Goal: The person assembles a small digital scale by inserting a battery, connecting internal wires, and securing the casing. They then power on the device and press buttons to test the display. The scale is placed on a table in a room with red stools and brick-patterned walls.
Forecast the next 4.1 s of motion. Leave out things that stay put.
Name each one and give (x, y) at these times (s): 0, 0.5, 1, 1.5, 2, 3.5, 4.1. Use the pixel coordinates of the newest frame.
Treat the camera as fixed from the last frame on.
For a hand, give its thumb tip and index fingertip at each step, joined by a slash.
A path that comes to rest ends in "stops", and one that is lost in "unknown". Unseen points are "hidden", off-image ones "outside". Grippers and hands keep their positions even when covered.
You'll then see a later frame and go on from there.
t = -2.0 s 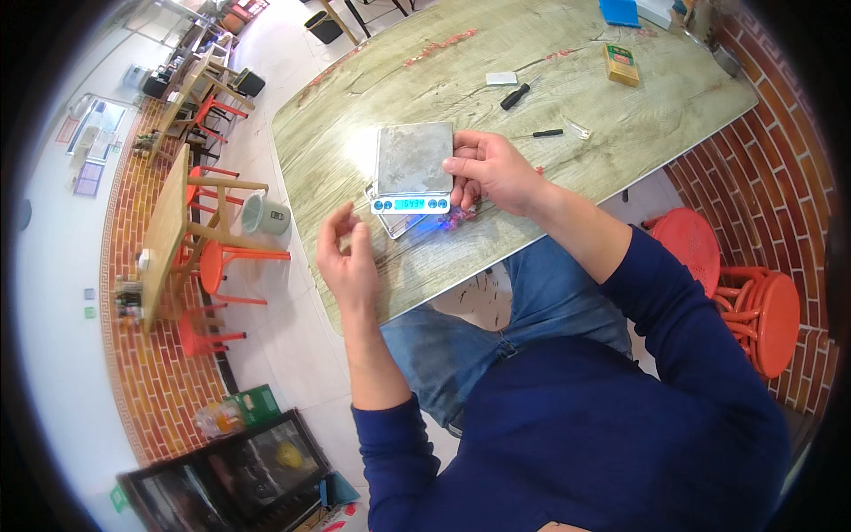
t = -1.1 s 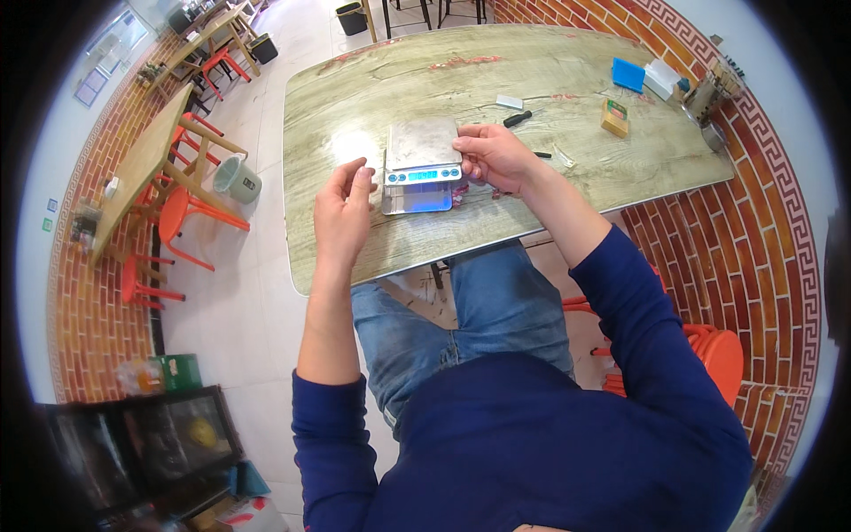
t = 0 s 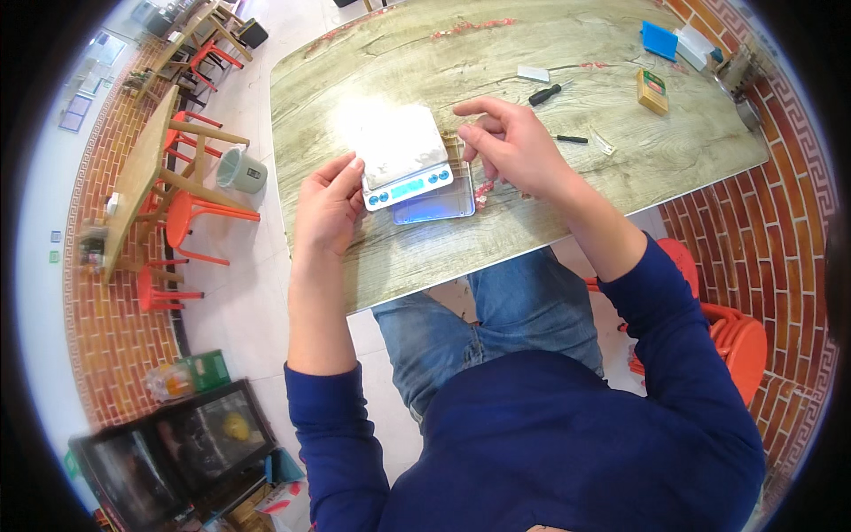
digital scale top with steel platform and blue display: (403, 157) (369, 167) (380, 188) (409, 177) (414, 177) (414, 176) (409, 184)
scale bottom casing: (439, 201) (429, 181) (441, 184) hidden hidden hidden hidden
left hand: (357, 159)/(365, 155) (327, 172)/(342, 163) (337, 193)/(339, 183) (369, 186)/(358, 173) (382, 192)/(364, 171) (386, 187)/(372, 166) (378, 195)/(367, 180)
right hand: (459, 135)/(452, 119) (468, 208)/(471, 172) (454, 215)/(459, 170) (459, 207)/(457, 171) (431, 189)/(429, 140) (411, 202)/(431, 117) (416, 214)/(424, 125)

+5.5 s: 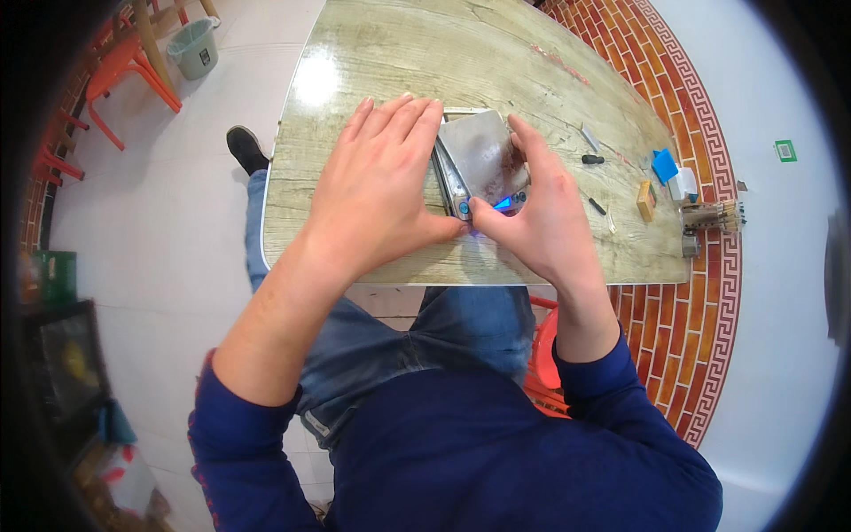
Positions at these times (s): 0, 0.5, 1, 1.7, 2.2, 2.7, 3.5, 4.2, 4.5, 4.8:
digital scale top with steel platform and blue display: (479, 162) (481, 161) (492, 159) (487, 160) (485, 160) (487, 158) (496, 152) (489, 158) stops
right hand: (475, 203)/(516, 120) (486, 200)/(531, 112) (505, 191)/(544, 105) unknown

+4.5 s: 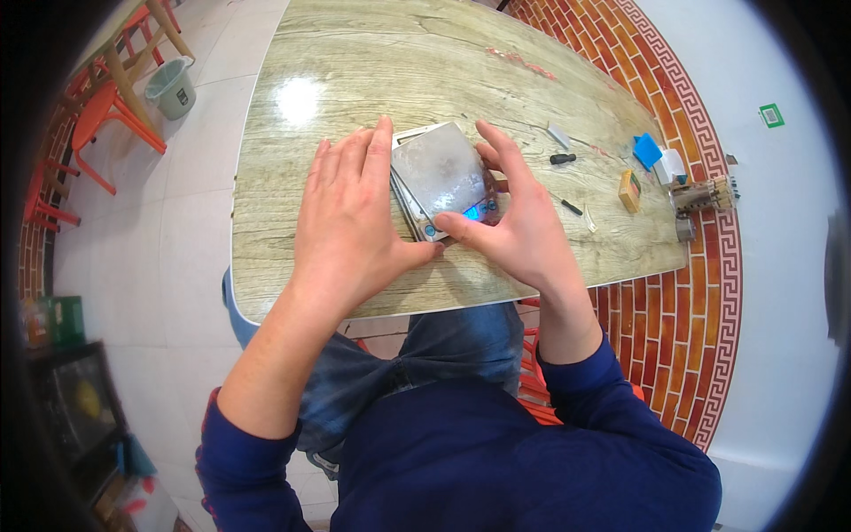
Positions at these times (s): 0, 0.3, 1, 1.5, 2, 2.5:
left hand: (420, 233)/(382, 122) (417, 240)/(384, 127) (400, 242)/(387, 130) (404, 239)/(389, 131) (406, 242)/(393, 133) (410, 242)/(391, 140)
right hand: (448, 215)/(485, 128) (482, 221)/(486, 136) (488, 233)/(496, 160) (489, 234)/(496, 160) (485, 233)/(491, 166) (488, 238)/(497, 181)

